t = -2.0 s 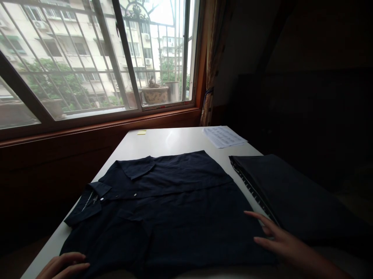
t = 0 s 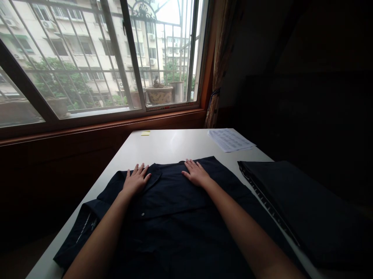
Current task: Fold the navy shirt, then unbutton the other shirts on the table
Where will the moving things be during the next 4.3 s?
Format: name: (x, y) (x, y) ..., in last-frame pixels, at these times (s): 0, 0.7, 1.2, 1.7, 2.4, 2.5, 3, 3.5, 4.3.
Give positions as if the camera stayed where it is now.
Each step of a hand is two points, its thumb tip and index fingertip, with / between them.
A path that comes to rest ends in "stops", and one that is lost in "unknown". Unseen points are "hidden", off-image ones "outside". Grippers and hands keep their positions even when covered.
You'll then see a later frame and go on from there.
navy short-sleeved collared shirt: (174, 219) (177, 218) (177, 218) (176, 216) (178, 221) (179, 222) (180, 225) (177, 225) (177, 228)
right hand: (182, 172)/(185, 162) (204, 167)/(207, 158) (210, 164)/(212, 157) (188, 184)/(189, 171) (219, 178)/(221, 168) (220, 178)/(221, 168) (197, 207)/(196, 189) (227, 228)/(224, 205) (216, 231)/(212, 206)

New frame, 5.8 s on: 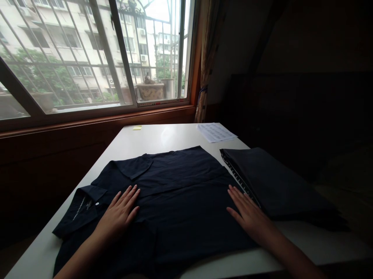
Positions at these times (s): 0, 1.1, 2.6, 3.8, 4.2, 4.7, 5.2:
navy short-sleeved collared shirt: (164, 205) (165, 205) (166, 196) (168, 194) (167, 194) (166, 198) (167, 198)
left hand: (138, 208)/(141, 190) (138, 208)/(141, 190) (159, 185)/(160, 172) (159, 185)/(161, 172) (159, 183)/(160, 172) (125, 173)/(117, 167) (125, 172)/(115, 167)
right hand: (228, 210)/(227, 191) (221, 201)/(222, 184) (172, 163)/(173, 154) (173, 164)/(174, 155) (188, 158)/(190, 150) (193, 157)/(195, 150) (205, 158)/(205, 153)

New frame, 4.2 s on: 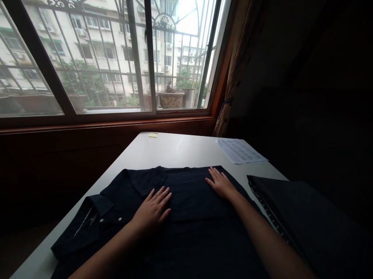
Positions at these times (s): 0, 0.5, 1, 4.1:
navy short-sleeved collared shirt: (178, 223) (176, 226) (177, 227) (185, 234)
left hand: (170, 209)/(174, 194) (135, 186)/(128, 177) (135, 184)/(126, 176) (101, 200)/(103, 200)
right hand: (206, 179)/(209, 170) (212, 179)/(214, 170) (227, 183)/(227, 176) (302, 203)/(294, 199)

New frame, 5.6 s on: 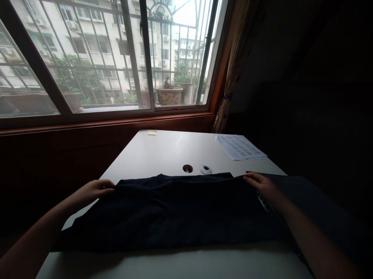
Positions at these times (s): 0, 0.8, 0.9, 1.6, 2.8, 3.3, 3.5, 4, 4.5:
navy short-sleeved collared shirt: (180, 213) (179, 205) (179, 205) (178, 204) (175, 218) (173, 220) stops
left hand: (117, 189)/(118, 191) (129, 178)/(125, 180) (129, 179)/(125, 179) (125, 175)/(124, 171) (72, 245)/(78, 228) (125, 191)/(122, 184) (124, 193)/(123, 186) (122, 196)/(122, 186) (114, 196)/(119, 191)
right hand: (243, 178)/(242, 177) (230, 174)/(230, 175) (230, 175)/(230, 175) (233, 174)/(230, 167) (246, 241)/(244, 244) (171, 184)/(171, 180) (169, 185)/(170, 182) (172, 188)/(166, 179) (176, 190)/(167, 181)

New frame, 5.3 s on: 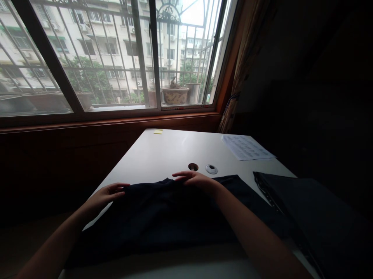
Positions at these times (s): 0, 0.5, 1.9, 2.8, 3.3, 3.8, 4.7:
navy short-sleeved collared shirt: (178, 217) (178, 217) (180, 211) (182, 211) (186, 211) (180, 211) (180, 212)
left hand: (127, 192)/(130, 186) (125, 187)/(124, 190) (156, 183)/(161, 178) (182, 178)/(182, 178) (188, 211)/(191, 193) (153, 205)/(153, 188) (184, 197)/(188, 185)
right hand: (185, 186)/(174, 175) (172, 182)/(171, 180) (223, 188)/(226, 184) (240, 178)/(237, 175) (209, 207)/(205, 190) (229, 193)/(227, 180) (215, 210)/(208, 192)

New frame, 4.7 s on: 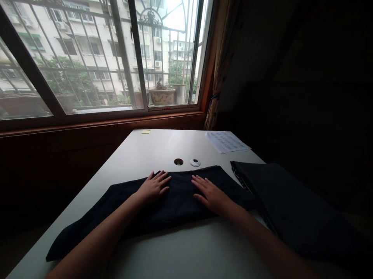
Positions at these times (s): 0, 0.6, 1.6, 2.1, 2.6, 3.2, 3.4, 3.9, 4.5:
navy short-sleeved collared shirt: (167, 203) (165, 204) (166, 202) (167, 226) (164, 220) (161, 218) stops
left hand: (169, 188)/(173, 177) (152, 188)/(156, 176) unknown
right hand: (196, 195)/(191, 181) (227, 208)/(220, 196) (251, 203)/(246, 199) (259, 170)/(257, 162) (220, 174)/(220, 171) (199, 177)/(195, 172) (177, 197)/(174, 184) (202, 192)/(199, 178) (196, 211)/(191, 200)

